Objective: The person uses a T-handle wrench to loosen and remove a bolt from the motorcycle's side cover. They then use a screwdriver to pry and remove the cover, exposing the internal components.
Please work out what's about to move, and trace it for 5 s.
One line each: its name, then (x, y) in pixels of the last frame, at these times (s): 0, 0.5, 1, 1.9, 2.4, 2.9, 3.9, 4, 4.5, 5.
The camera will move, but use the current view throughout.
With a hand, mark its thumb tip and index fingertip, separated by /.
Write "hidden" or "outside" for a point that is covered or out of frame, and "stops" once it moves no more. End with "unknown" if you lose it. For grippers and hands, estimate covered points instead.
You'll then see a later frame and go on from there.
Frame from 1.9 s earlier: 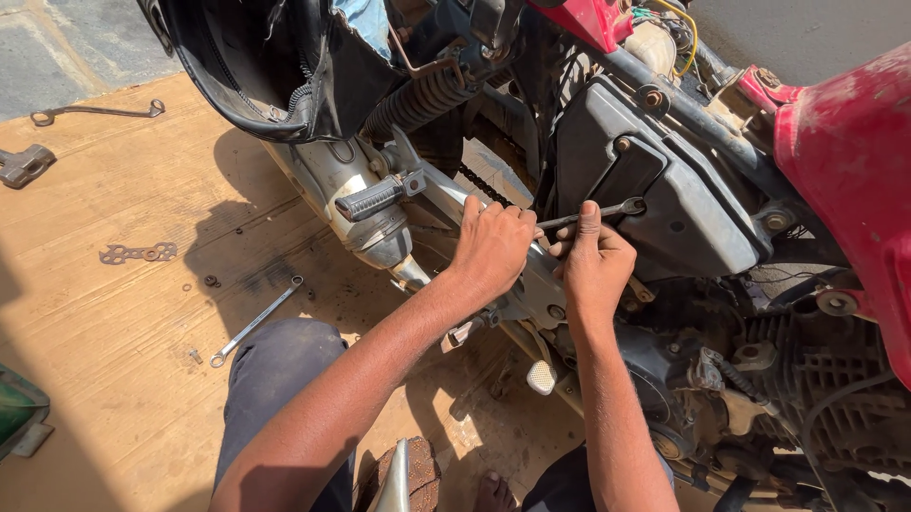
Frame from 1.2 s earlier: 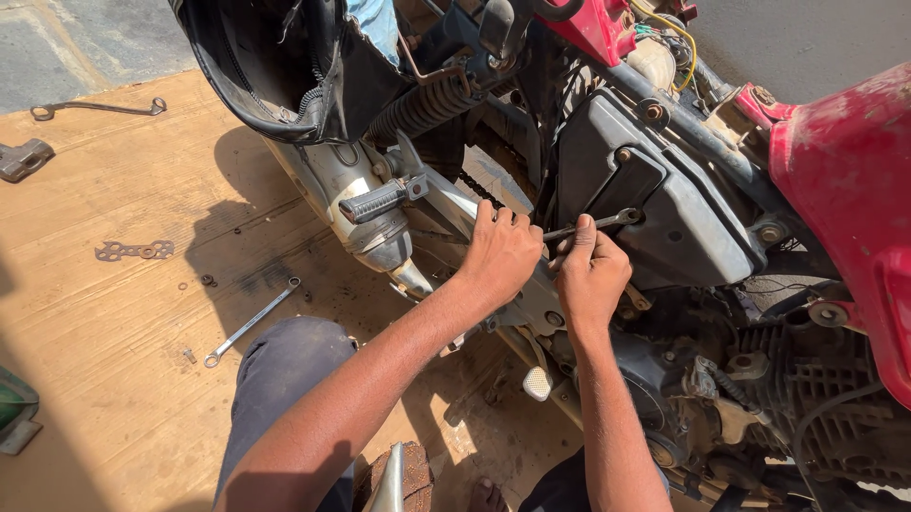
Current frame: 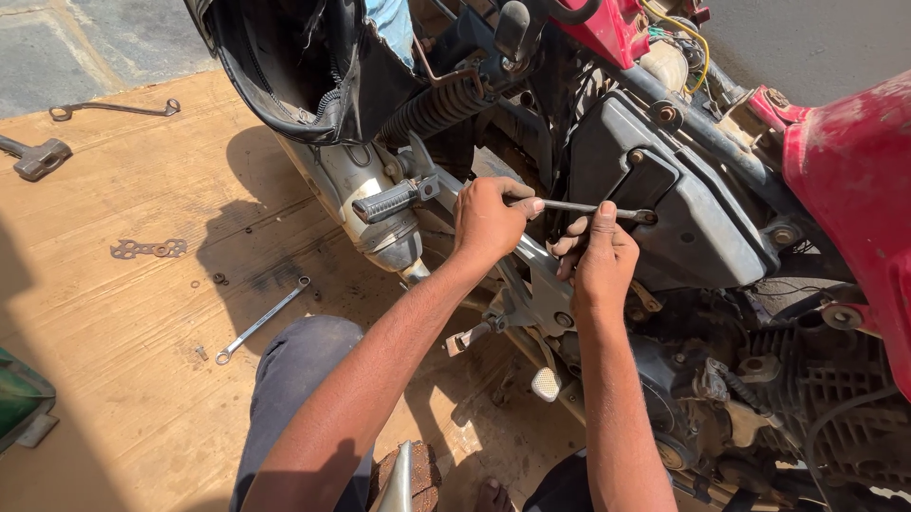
steel open-ended spanner: (581, 208) (596, 178) (634, 164) (590, 218) (589, 233) (595, 237) (594, 226) (594, 227) (589, 218) (590, 216)
left hand: (540, 203)/(532, 198) (559, 184)/(558, 136) (624, 144)/(625, 103) (547, 224)/(529, 219) (545, 248)/(529, 252) (530, 252)/(535, 254) (521, 243)/(528, 239) (523, 239)/(526, 238) (524, 234)/(530, 219) (547, 219)/(522, 227)
right hand: (612, 205)/(573, 232) (637, 201)/(581, 214) (660, 196)/(604, 197) (619, 208)/(593, 236) (610, 218)/(589, 248) (609, 218)/(593, 249) (607, 218)/(587, 243) (606, 217)/(586, 243) (595, 215)/(579, 228) (601, 212)/(578, 234)

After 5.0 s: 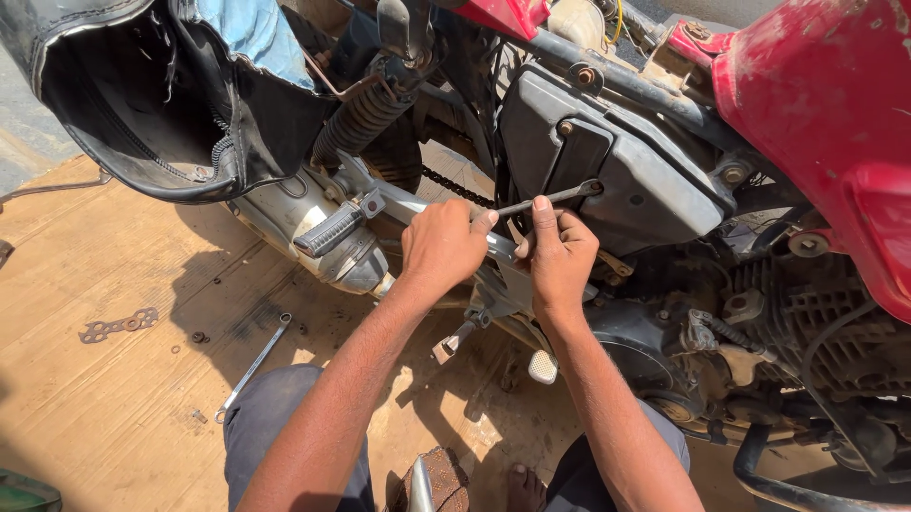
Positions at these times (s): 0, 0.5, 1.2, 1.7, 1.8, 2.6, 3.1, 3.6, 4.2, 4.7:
steel open-ended spanner: (535, 203) (535, 201) (527, 188) (528, 167) (532, 164) (546, 149) (559, 144) (512, 164) (534, 217) (536, 213)
left hand: (493, 217)/(471, 229) (492, 211)/(480, 223) (484, 198)/(477, 207) (499, 195)/(468, 128) (511, 199)/(471, 112) (528, 131)/(509, 87) (545, 125)/(525, 80) (482, 150)/(467, 139) (498, 236)/(490, 236) (501, 232)/(506, 228)
right hand: (543, 200)/(527, 225) (541, 200)/(522, 226) (567, 194)/(518, 216) (557, 201)/(519, 221) (553, 200)/(518, 223) (555, 200)/(514, 217) (559, 201)/(520, 218) (580, 199)/(528, 203) (568, 197)/(527, 206) (561, 198)/(525, 206)

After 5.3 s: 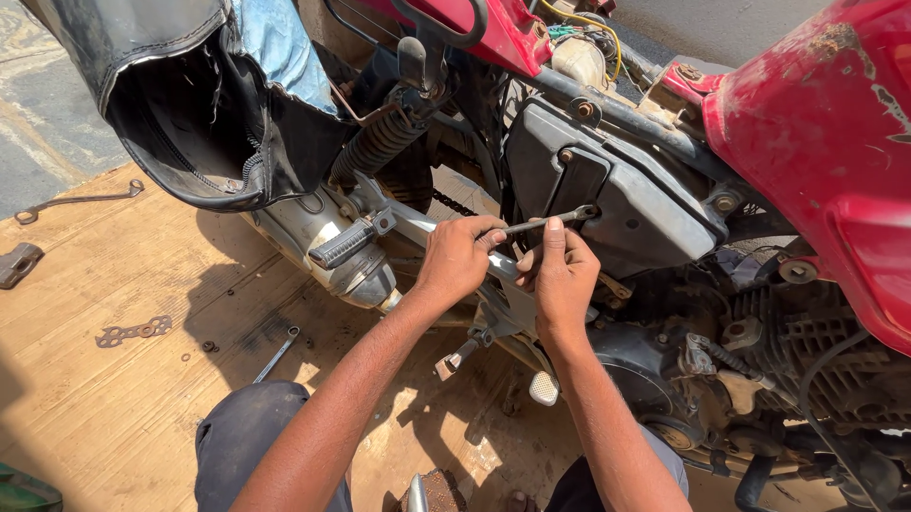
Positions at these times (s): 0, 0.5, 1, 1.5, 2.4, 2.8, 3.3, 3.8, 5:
steel open-ended spanner: (535, 223) (533, 219) (530, 202) (530, 180) (509, 168) (513, 226) (528, 235) (534, 230) (537, 185)
left hand: (502, 232)/(505, 233) (500, 222)/(498, 227) (494, 197)/(493, 196) (507, 165)/(490, 144) (479, 151)/(463, 130) (478, 219)/(468, 214) (494, 248)/(486, 248) (500, 240)/(491, 238) (507, 178)/(498, 167)

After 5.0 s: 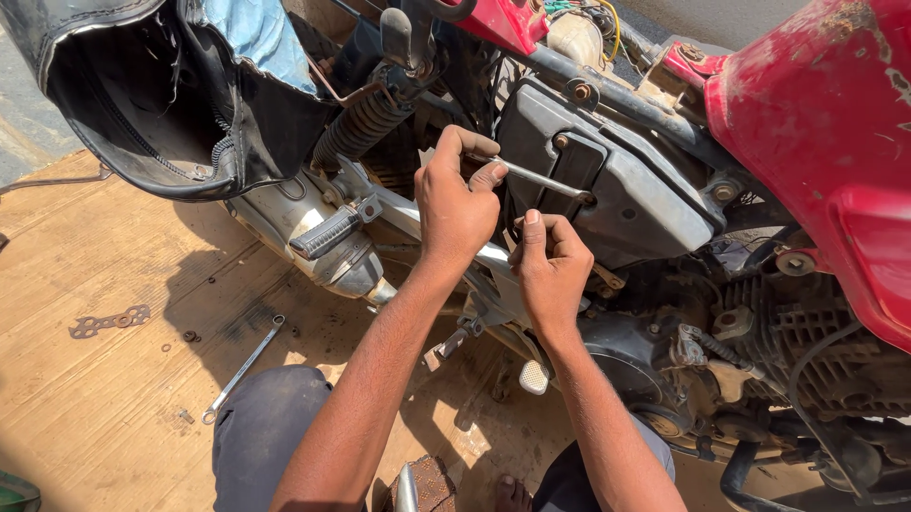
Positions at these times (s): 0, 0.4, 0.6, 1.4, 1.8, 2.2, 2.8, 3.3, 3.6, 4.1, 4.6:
steel open-ended spanner: (530, 175) (543, 166) (543, 165) (518, 210) (538, 220) (537, 219) (533, 203) stops
left hand: (498, 167)/(489, 154) (517, 157)/(515, 141) (520, 155)/(518, 133) (485, 215)/(477, 211) (500, 237)/(480, 233) (502, 233)/(488, 231) (484, 207)/(480, 199) (492, 214)/(486, 212) (502, 210)/(489, 208) (511, 207)/(497, 221) (510, 202)/(494, 216)
right hand: (531, 213)/(519, 234) (529, 214)/(517, 234) (526, 216)/(514, 239) (551, 213)/(523, 219) (556, 212)/(533, 221) (554, 210)/(527, 221) (552, 213)/(518, 240) (562, 212)/(526, 230) (562, 211)/(526, 233) (556, 212)/(523, 236) (537, 216)/(522, 228)

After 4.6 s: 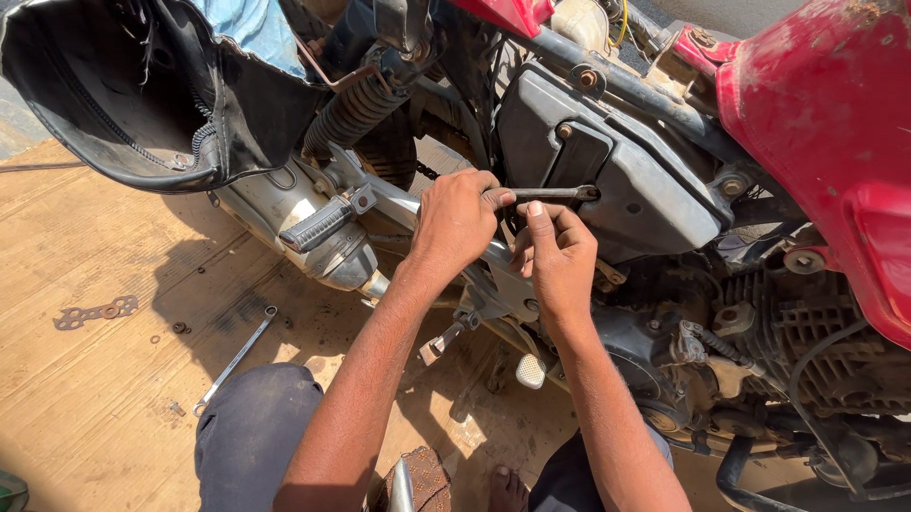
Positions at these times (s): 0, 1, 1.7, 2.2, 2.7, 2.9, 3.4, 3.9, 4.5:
steel open-ended spanner: (538, 193) (537, 171) (549, 151) (508, 198) (530, 204) (531, 204) (529, 205) (523, 199) (517, 194)
left hand: (507, 191)/(491, 205) (517, 167)/(493, 139) (534, 146)/(538, 123) (493, 212)/(487, 200) (509, 218)/(506, 201) (508, 217)/(506, 200) (505, 219)/(506, 206) (497, 207)/(499, 192) (497, 198)/(493, 193)
right hand: (536, 205)/(519, 217) (523, 216)/(523, 214) (516, 214)/(516, 214) (521, 206)/(508, 209) stops

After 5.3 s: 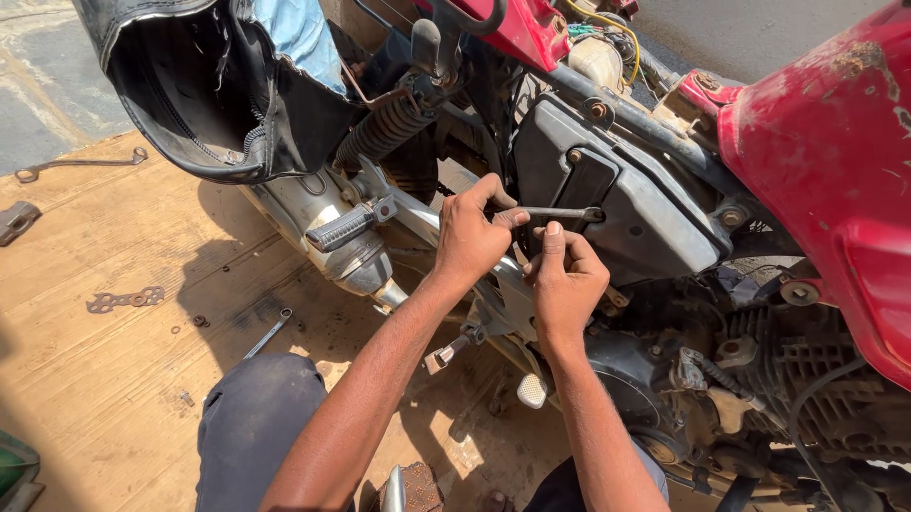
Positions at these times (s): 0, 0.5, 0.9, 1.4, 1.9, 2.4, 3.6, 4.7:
steel open-ended spanner: (541, 212) (542, 219) (536, 212) (550, 197) (549, 248) (619, 182) (603, 138) (582, 190)
left hand: (526, 210)/(505, 213) (527, 220)/(509, 218) (522, 212)/(503, 212) (542, 203)/(534, 204) (510, 302)/(489, 302) (526, 224)/(523, 158) (540, 227)/(548, 158) (576, 193)/(574, 207)
right hand: (553, 227)/(534, 238) (547, 229)/(531, 240) (546, 227)/(529, 240) (558, 226)/(528, 239) (547, 235)/(526, 234) (620, 195)/(617, 165) (626, 125)/(631, 141) (575, 204)/(594, 174)

